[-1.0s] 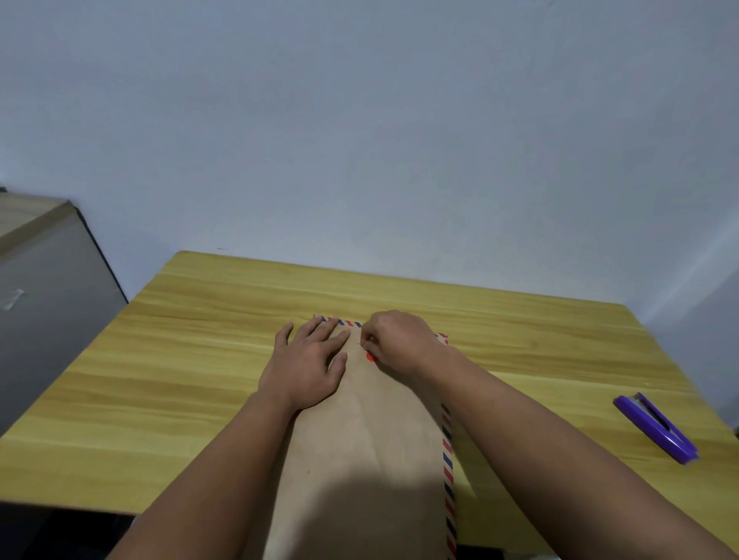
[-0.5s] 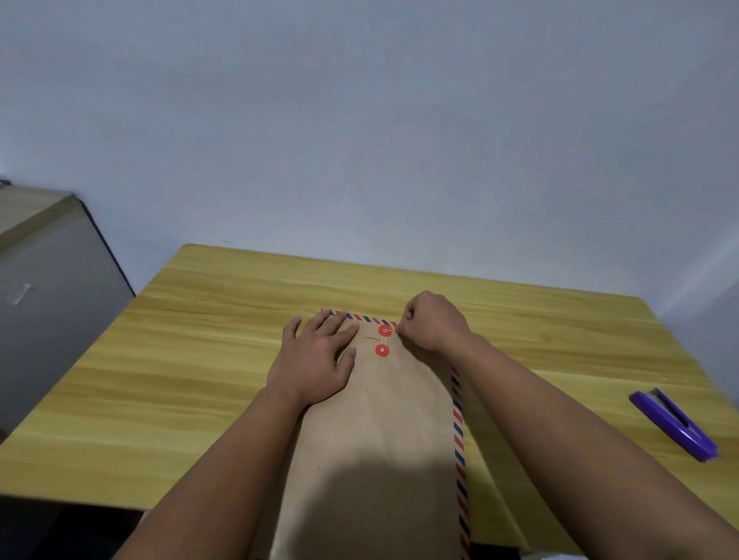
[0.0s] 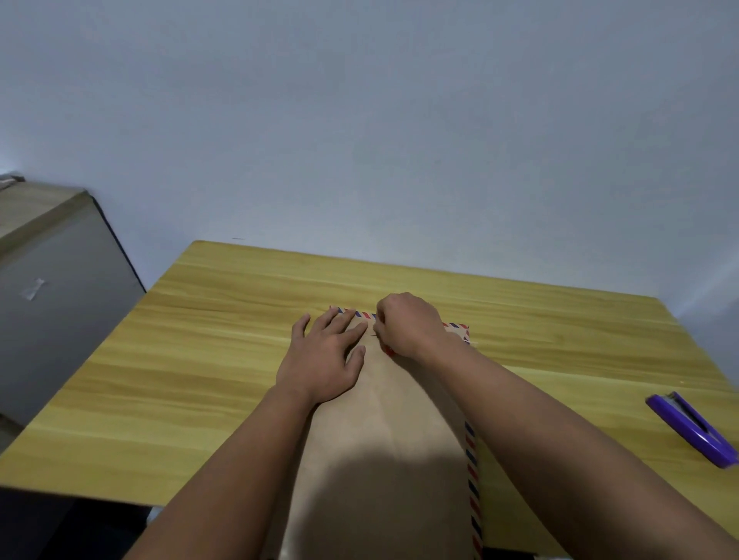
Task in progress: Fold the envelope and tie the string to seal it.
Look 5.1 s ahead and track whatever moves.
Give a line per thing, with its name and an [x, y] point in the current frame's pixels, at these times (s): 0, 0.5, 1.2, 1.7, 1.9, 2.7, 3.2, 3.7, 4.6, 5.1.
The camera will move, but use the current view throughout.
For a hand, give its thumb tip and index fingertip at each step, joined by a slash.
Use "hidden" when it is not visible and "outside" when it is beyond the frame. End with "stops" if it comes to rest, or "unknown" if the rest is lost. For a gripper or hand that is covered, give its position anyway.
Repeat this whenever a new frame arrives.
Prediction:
right hand: [384, 319]/[386, 324] [410, 350]/[414, 357] [385, 344]/[386, 350] [406, 331]/[410, 340] [415, 330]/[419, 337] [405, 321]/[400, 323] [410, 315]/[403, 322] [410, 342]/[410, 349] [396, 351]/[397, 359] [379, 338]/[378, 345]

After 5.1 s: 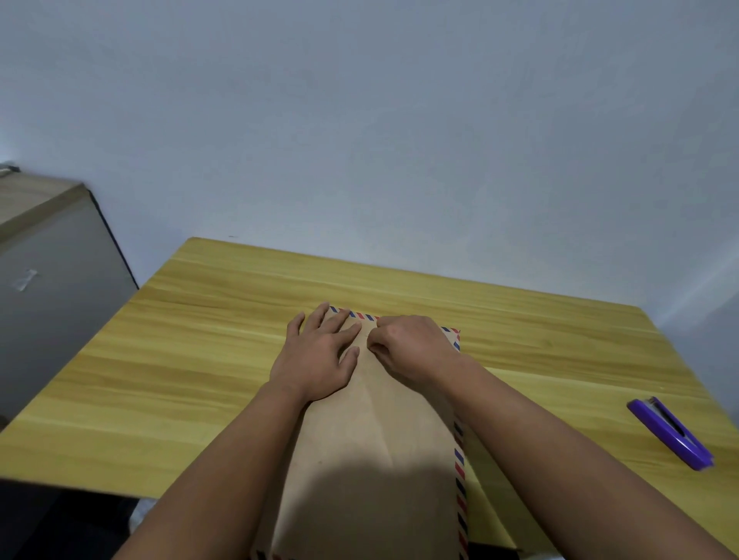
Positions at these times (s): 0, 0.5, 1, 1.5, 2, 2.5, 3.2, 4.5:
brown airmail envelope: [372, 425] [372, 425] [372, 425] [372, 425] [377, 427] [426, 433] [408, 338] [413, 374]
left hand: [355, 347]/[359, 323] [355, 348]/[360, 324] [357, 348]/[360, 323] [356, 348]/[360, 321] [374, 355]/[363, 319] [536, 318]/[513, 280] [365, 263]/[373, 257] [398, 338]/[384, 306]
right hand: [372, 338]/[371, 345] [373, 334]/[377, 334] [375, 326]/[379, 326] [393, 320]/[402, 327] [452, 343]/[467, 360] [497, 234]/[517, 254] [480, 323]/[497, 298] [436, 341]/[452, 319]

